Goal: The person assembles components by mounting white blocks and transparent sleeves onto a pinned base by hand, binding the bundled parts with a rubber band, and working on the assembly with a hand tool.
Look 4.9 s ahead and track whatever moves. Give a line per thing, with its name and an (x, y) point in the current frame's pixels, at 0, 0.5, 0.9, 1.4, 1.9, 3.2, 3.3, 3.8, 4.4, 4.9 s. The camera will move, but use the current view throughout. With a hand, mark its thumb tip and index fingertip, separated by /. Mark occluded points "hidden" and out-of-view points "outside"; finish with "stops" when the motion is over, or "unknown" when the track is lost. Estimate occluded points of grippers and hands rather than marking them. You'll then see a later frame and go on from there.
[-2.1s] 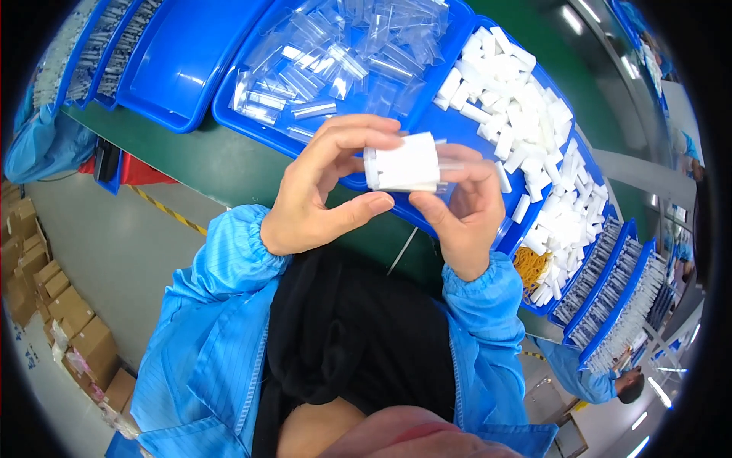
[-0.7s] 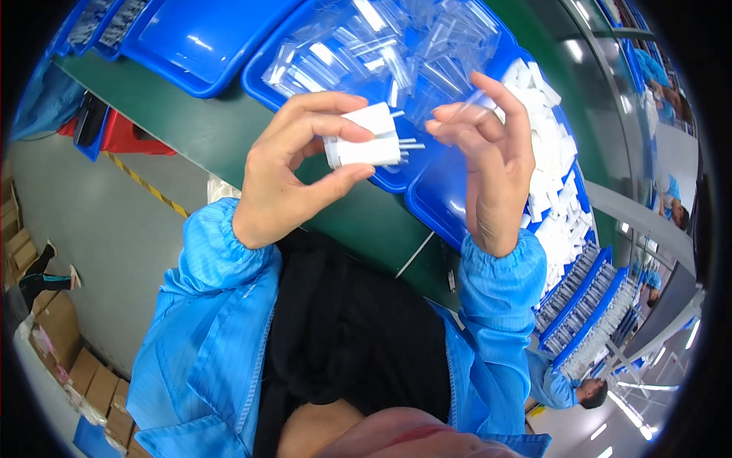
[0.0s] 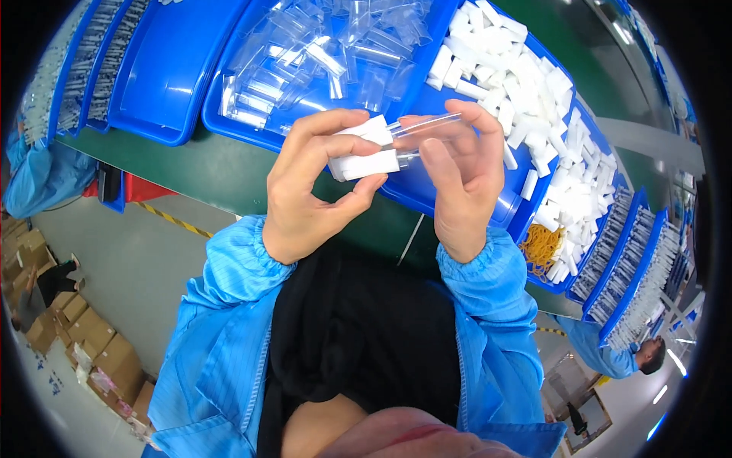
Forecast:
pinned base assembly with white blocks: (363, 151) (366, 149) (363, 149) (363, 154) (382, 150) (384, 164) (379, 165) (319, 149) (312, 145) (356, 152)
transparent plastic sleeve: (426, 128) (447, 130) (415, 146) (415, 147) (427, 157) (394, 172) (387, 173) hidden hidden hidden
transparent plastic sleeve: hidden hidden hidden hidden hidden hidden hidden hidden (381, 91) (422, 125)
left hand: (373, 175)/(371, 144) (372, 162)/(366, 135) (375, 159)/(365, 134) (373, 172)/(371, 150) (370, 172)/(364, 132) (386, 193)/(387, 157) (383, 195)/(380, 157) (323, 173)/(308, 147) (320, 168)/(305, 143) (362, 174)/(352, 150)
right hand: (432, 140)/(450, 97) (450, 144)/(466, 112) (415, 161)/(442, 135) (410, 162)/(430, 134) (428, 159)/(439, 140) (415, 165)/(423, 160) (407, 170)/(417, 164) (400, 114)/(388, 96) (388, 84)/(394, 40) (441, 135)/(441, 95)

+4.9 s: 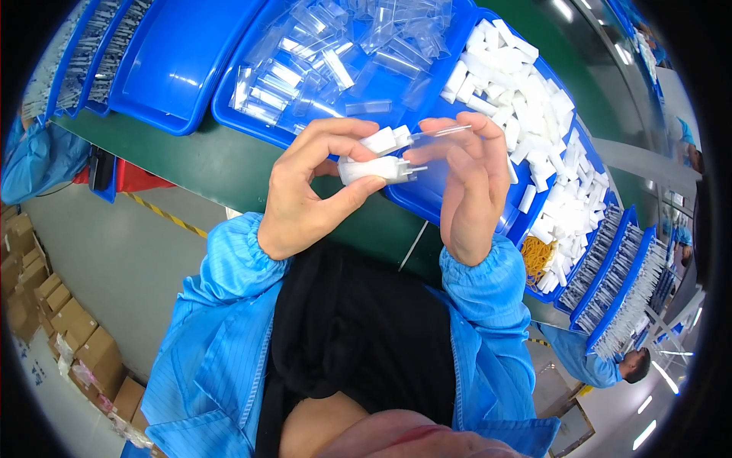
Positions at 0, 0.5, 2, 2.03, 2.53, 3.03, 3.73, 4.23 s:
pinned base assembly with white blocks: (374, 158) (377, 159) (392, 151) (393, 151) (392, 157) (399, 160) (401, 156) (396, 160)
transparent plastic sleeve: (440, 137) (425, 153) (433, 162) (434, 162) (431, 162) (413, 157) hidden hidden
left hand: (378, 180)/(370, 155) (377, 166)/(368, 144) (367, 168)/(366, 128) (367, 168)/(366, 128) (369, 165)/(365, 131) (377, 172)/(372, 129) (376, 181)/(389, 146) (365, 168)/(369, 143)
right hand: (458, 149)/(460, 110) (433, 165)/(448, 138) (427, 166)/(444, 149) (427, 165)/(443, 148) (440, 160)/(449, 147) (431, 166)/(452, 166) (427, 182)/(444, 157) (445, 166)/(430, 144)

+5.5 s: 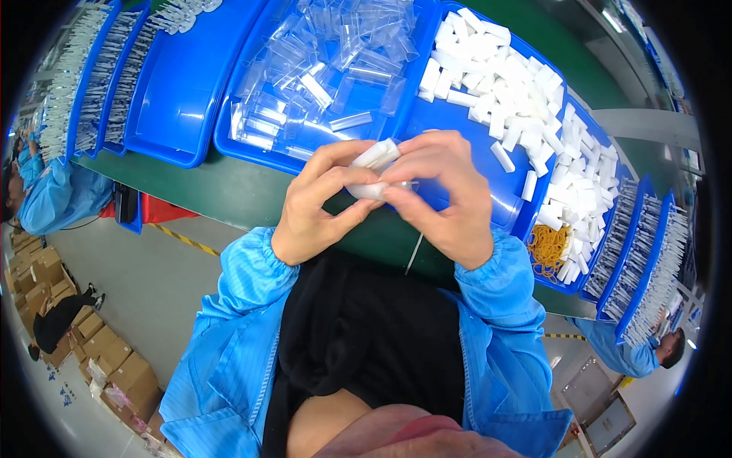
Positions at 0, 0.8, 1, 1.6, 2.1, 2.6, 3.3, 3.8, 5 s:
pinned base assembly with white blocks: (375, 171) (382, 177) (386, 176) (383, 174) (380, 173) (388, 164) (302, 131) (299, 133) (393, 154)
transparent plastic sleeve: (350, 120) (350, 120) (350, 120) (350, 120) (350, 120) (350, 120) (350, 120) (348, 142) (435, 150)
left hand: (374, 199)/(378, 172) (379, 200)/(391, 182) (379, 197)/(394, 179) (375, 192)/(382, 177) (368, 192)/(382, 176) (372, 191)/(384, 172) (313, 164)/(310, 134) (312, 162)/(300, 133) (388, 176)/(388, 159)
right hand: (397, 185)/(400, 170) (399, 173)/(398, 151) (400, 167)/(400, 149) (383, 172)/(387, 153) (383, 170)/(386, 151) (396, 163)/(398, 143) (435, 105)/(431, 76) (372, 143)/(368, 132) (422, 161)/(440, 132)

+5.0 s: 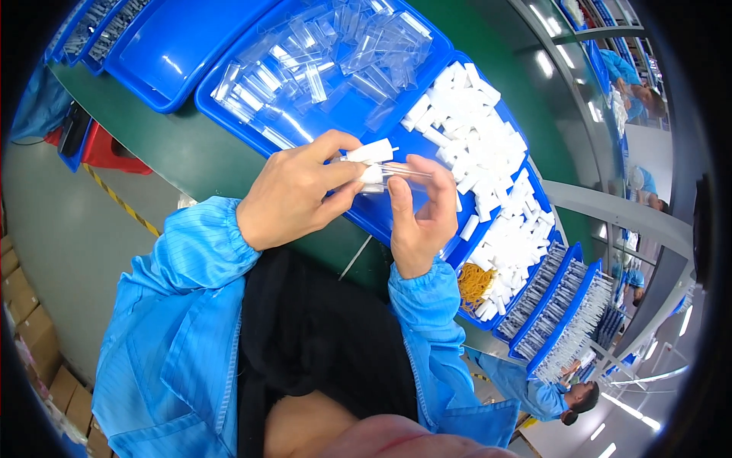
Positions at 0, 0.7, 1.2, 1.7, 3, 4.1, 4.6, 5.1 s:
pinned base assembly with white blocks: (367, 165) (372, 169) (378, 169) (381, 180) (379, 207) (372, 197) (343, 169) (283, 140)
transparent plastic sleeve: (406, 173) (400, 179) (404, 189) (387, 192) hidden hidden hidden hidden
white rectangular block: hidden hidden hidden hidden (429, 162) (379, 194) (344, 173) hidden
left hand: (356, 183)/(361, 168) (351, 186)/(370, 163) (347, 190)/(368, 164) (348, 192)/(358, 157) (347, 219)/(359, 210) (339, 206)/(364, 189) (331, 190)/(339, 158) (275, 153)/(275, 123)
right hand: (390, 179)/(416, 159) (402, 184)/(401, 168) (411, 192)/(419, 169) (397, 199)/(417, 180) (442, 168)/(439, 139) (385, 205)/(389, 173) (355, 182)/(368, 162) (319, 93)/(326, 74)

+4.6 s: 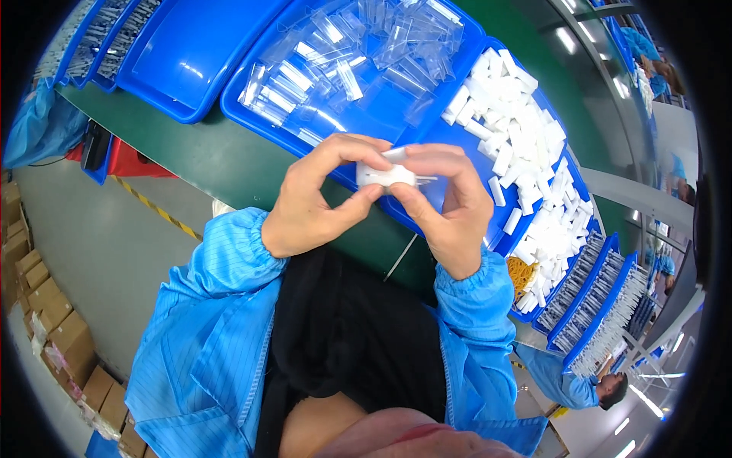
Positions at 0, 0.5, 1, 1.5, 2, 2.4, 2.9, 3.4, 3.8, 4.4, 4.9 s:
pinned base assembly with white blocks: (387, 171) (320, 143) (354, 156) (381, 167) (399, 173) (406, 180) (409, 182) (414, 193) (407, 190) (417, 199) (422, 220)
transparent plastic sleeve: hidden hidden (436, 129) (447, 158) (447, 173) (453, 182) (447, 177) (438, 190) (428, 191) hidden hidden
left hand: (376, 192)/(382, 160) (313, 157)/(311, 126) (345, 171)/(351, 138) (370, 180)/(383, 149) (388, 187)/(404, 160) (393, 191)/(407, 174) (393, 199)/(405, 162) (386, 201)/(391, 168) (380, 195)/(376, 148) (408, 179)/(425, 179) (431, 253)/(434, 230)
right hand: (400, 184)/(412, 162) (351, 89)/(357, 69) (436, 127)/(444, 98) (458, 150)/(448, 133) (457, 162)/(446, 163) (445, 175)/(451, 170) (441, 172)/(441, 167) (439, 180)/(447, 171) (420, 187)/(433, 174) (475, 196)/(461, 166) (462, 204)/(434, 180)

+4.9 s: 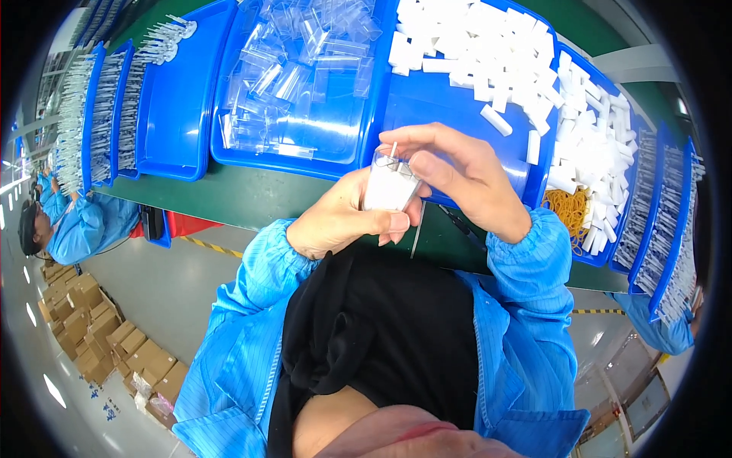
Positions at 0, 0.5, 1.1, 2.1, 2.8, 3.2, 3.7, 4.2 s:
pinned base assembly with white blocks: (391, 185) (393, 185) (392, 185) (395, 182) (398, 177) (412, 190) (415, 191) (419, 201)
black metal hand tool: (462, 228) (462, 228) (462, 228) (462, 228) (470, 252) (494, 174) (475, 193) (488, 181)
left hand: (411, 218)/(424, 191) (414, 206)/(403, 160) (411, 210)/(405, 180) (425, 210)/(420, 204) (424, 196)/(420, 178) (416, 205)/(409, 178) (414, 208)/(408, 182) (424, 222)/(418, 199)
right hand: (416, 152)/(391, 141) (416, 164)/(390, 149) (413, 165)/(387, 148) (423, 159)/(409, 142) (467, 245)/(460, 228) (517, 159)/(520, 151) (483, 184)/(507, 175) (501, 158)/(508, 156)

